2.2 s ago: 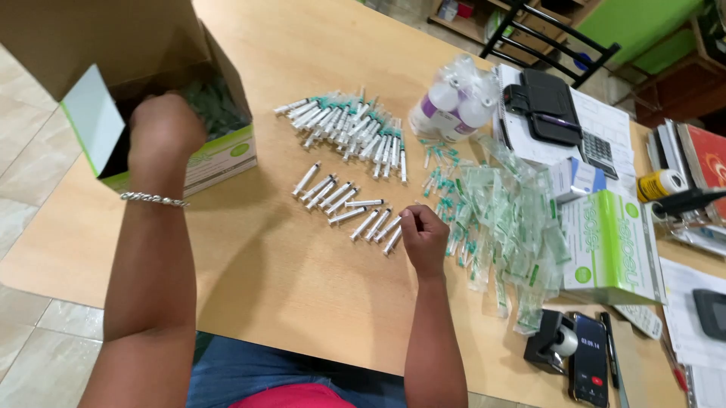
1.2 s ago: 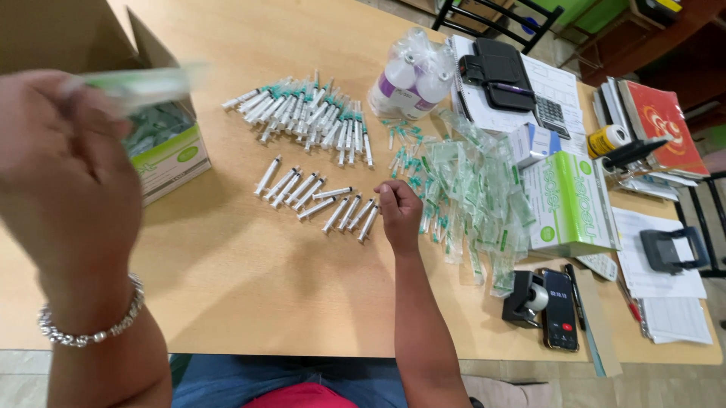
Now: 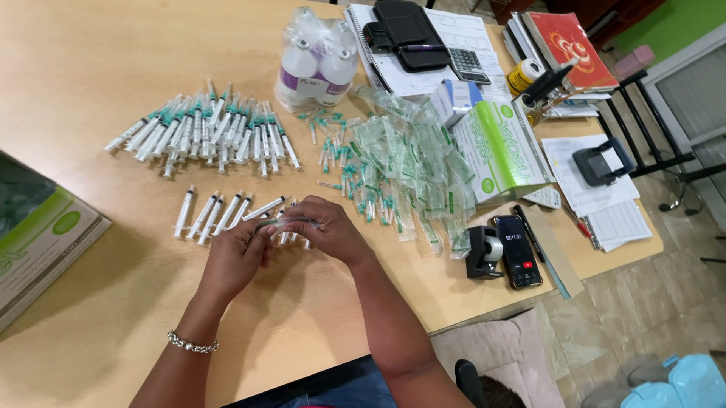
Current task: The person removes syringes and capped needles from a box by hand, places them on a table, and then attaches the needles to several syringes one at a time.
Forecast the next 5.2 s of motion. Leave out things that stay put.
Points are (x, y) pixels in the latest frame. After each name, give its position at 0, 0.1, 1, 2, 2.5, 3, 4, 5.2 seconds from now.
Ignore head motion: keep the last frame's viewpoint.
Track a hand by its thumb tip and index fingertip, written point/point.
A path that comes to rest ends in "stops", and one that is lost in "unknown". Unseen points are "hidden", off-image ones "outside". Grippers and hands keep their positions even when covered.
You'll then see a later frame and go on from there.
clear plastic syringe: (270, 226) (270, 224) (246, 213) (200, 208) (205, 210) (206, 212) (168, 216) (168, 219)
clear and green syringe wrapper: (278, 223) (277, 222) (265, 211) (455, 167) (441, 171) (456, 169) hidden hidden
left hand: (276, 225)/(279, 239) (271, 226)/(261, 242) (257, 219)/(262, 220) (184, 201)/(192, 199) (190, 201)/(196, 202) (193, 202)/(202, 201) (172, 203)/(159, 190) outside
right hand: (283, 225)/(280, 215) (282, 221)/(281, 213) (294, 213)/(289, 203) (447, 181)/(444, 172) (428, 184)/(426, 171) (467, 182)/(458, 184) (321, 191)/(321, 194) (321, 194)/(322, 201)

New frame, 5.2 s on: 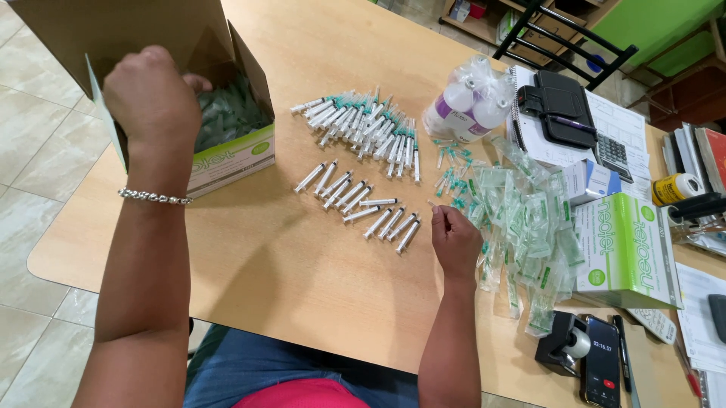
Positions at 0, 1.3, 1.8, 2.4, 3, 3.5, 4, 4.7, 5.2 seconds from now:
clear plastic syringe: hidden (395, 212) (413, 205) (388, 222) (381, 215) (375, 213) (388, 218) (365, 202) (324, 161)
clear and green syringe wrapper: hidden (404, 213) (412, 199) (392, 223) (385, 215) (378, 213) (396, 215) (381, 211) (459, 184)
left hand: (208, 80)/(158, 80) (386, 213)/(385, 208) (392, 215)/(382, 188) (370, 226)/(364, 231) (374, 224)/(357, 230) (373, 223)/(354, 229) (401, 224)/(369, 240) (374, 192)/(381, 192) (323, 164)/(323, 155)
right hand: (439, 211)/(435, 218) (415, 216)/(420, 207) (406, 213)/(407, 206) (401, 227)/(398, 217) (395, 219)/(392, 207) (391, 220)/(384, 203) (408, 216)/(404, 199) (395, 216)/(395, 210) (468, 208)/(471, 211)

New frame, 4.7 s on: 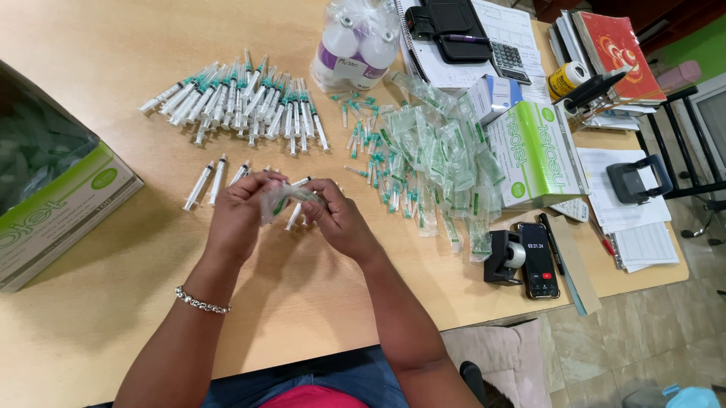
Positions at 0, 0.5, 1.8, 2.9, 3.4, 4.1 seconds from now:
clear plastic syringe: (268, 195) (203, 161) (226, 177) stops
clear and green syringe wrapper: (288, 199) (363, 143) (462, 168) hidden hidden hidden
clear and green syringe wrapper: (480, 236) (480, 236) (480, 236) (480, 236) (493, 266) (517, 156)
left hand: (274, 181)/(281, 178) (202, 166)/(200, 154) (235, 175)/(232, 166) (238, 177)/(238, 167) stops
right hand: (304, 201)/(303, 194) (380, 166)/(384, 168) (459, 180)/(465, 178) (537, 220)/(537, 212) (485, 302)/(489, 295) (513, 180)/(517, 174)

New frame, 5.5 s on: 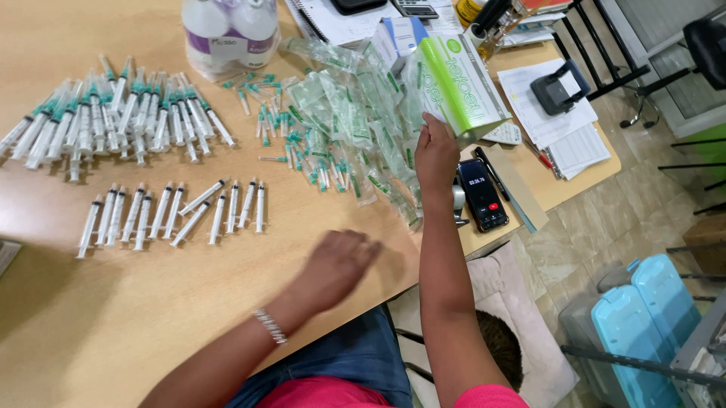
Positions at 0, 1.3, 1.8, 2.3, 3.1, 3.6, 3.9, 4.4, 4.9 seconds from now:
bunch of empty wrappers: (397, 153) (399, 152) (412, 73) (367, 71) stops
clear and green syringe wrapper: hidden hidden hidden hidden (377, 180) (389, 194) (391, 201) (387, 207) (425, 108)
left hand: (367, 259)/(378, 247) (364, 231)/(355, 212) (359, 231)/(358, 213) (369, 232)/(366, 204) (364, 204)/(358, 169) (341, 184)/(344, 188) (364, 205)/(361, 205) (372, 216)/(368, 216) (352, 190)/(346, 171)
right hand: (425, 127)/(424, 112) (411, 189)/(414, 172) (435, 106)/(452, 87) (370, 97)/(374, 83) (420, 130)/(411, 124) (407, 209)/(425, 183) (390, 214)/(419, 192) (385, 217)/(379, 207) (425, 137)/(430, 134)

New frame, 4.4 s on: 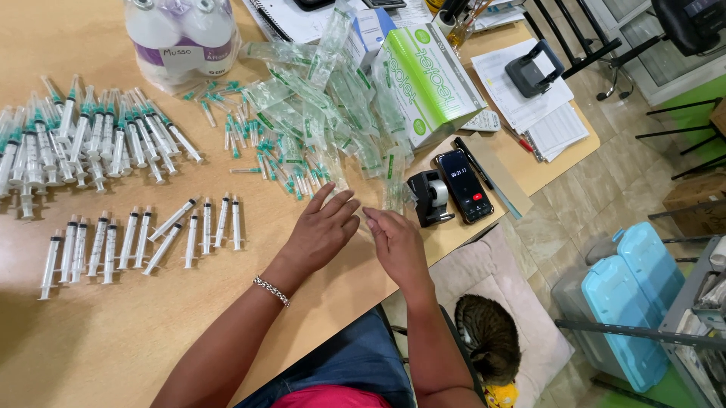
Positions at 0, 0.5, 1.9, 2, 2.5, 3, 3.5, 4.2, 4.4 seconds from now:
clear and green syringe wrapper: (369, 210) (399, 104) (366, 79) (367, 80) hidden hidden hidden hidden hidden
clear and green syringe wrapper: hidden hidden hidden hidden (336, 170) (349, 188) (355, 204) (385, 111) (387, 90)
left hand: (355, 220)/(351, 221) (331, 196)/(322, 177) (337, 212)/(337, 189) (337, 213)/(337, 189) (350, 224)/(348, 201) (367, 242)/(366, 227) (340, 213)/(335, 200) (318, 198)/(312, 182) (317, 197)/(313, 183)
right hand: (368, 221)/(360, 210) (402, 134)/(407, 131) (369, 102)/(372, 89) (368, 104)/(370, 93) (414, 115)/(412, 105) (378, 242)/(402, 215) (348, 234)/(374, 223) (391, 122)/(393, 127) (396, 112)/(399, 116)

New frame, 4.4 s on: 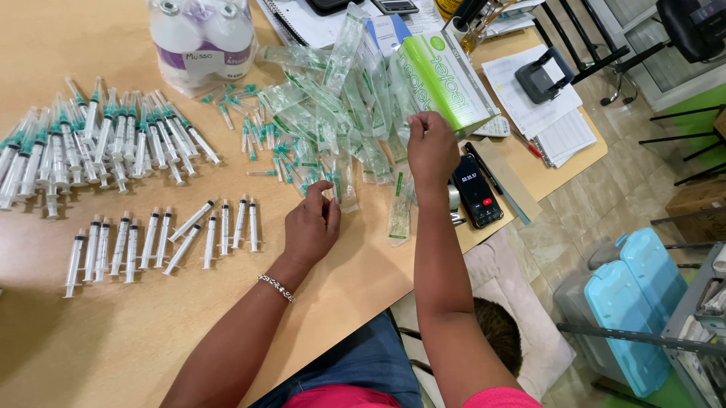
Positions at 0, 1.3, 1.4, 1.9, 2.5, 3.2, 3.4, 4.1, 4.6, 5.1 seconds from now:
syringe in clear wrapper: hidden hidden hidden hidden hidden (141, 243) (176, 248) (238, 212) (213, 247) (210, 244)
left hand: (333, 202)/(329, 187) (334, 202)/(330, 188) (334, 203)/(330, 189) (180, 212)/(164, 192) outside (69, 246)/(91, 215) (129, 242)/(154, 218) (194, 250)/(206, 264) (203, 252)/(203, 263) (224, 257)/(212, 271)
right hand: (412, 118)/(414, 123) (449, 152)/(444, 160) (447, 169)/(442, 177) (309, 196)/(312, 202) (231, 217)/(239, 223) (200, 252)/(183, 208) (198, 256)/(187, 232) (260, 198)/(264, 189) (225, 245)/(215, 239) (213, 257)/(194, 231)

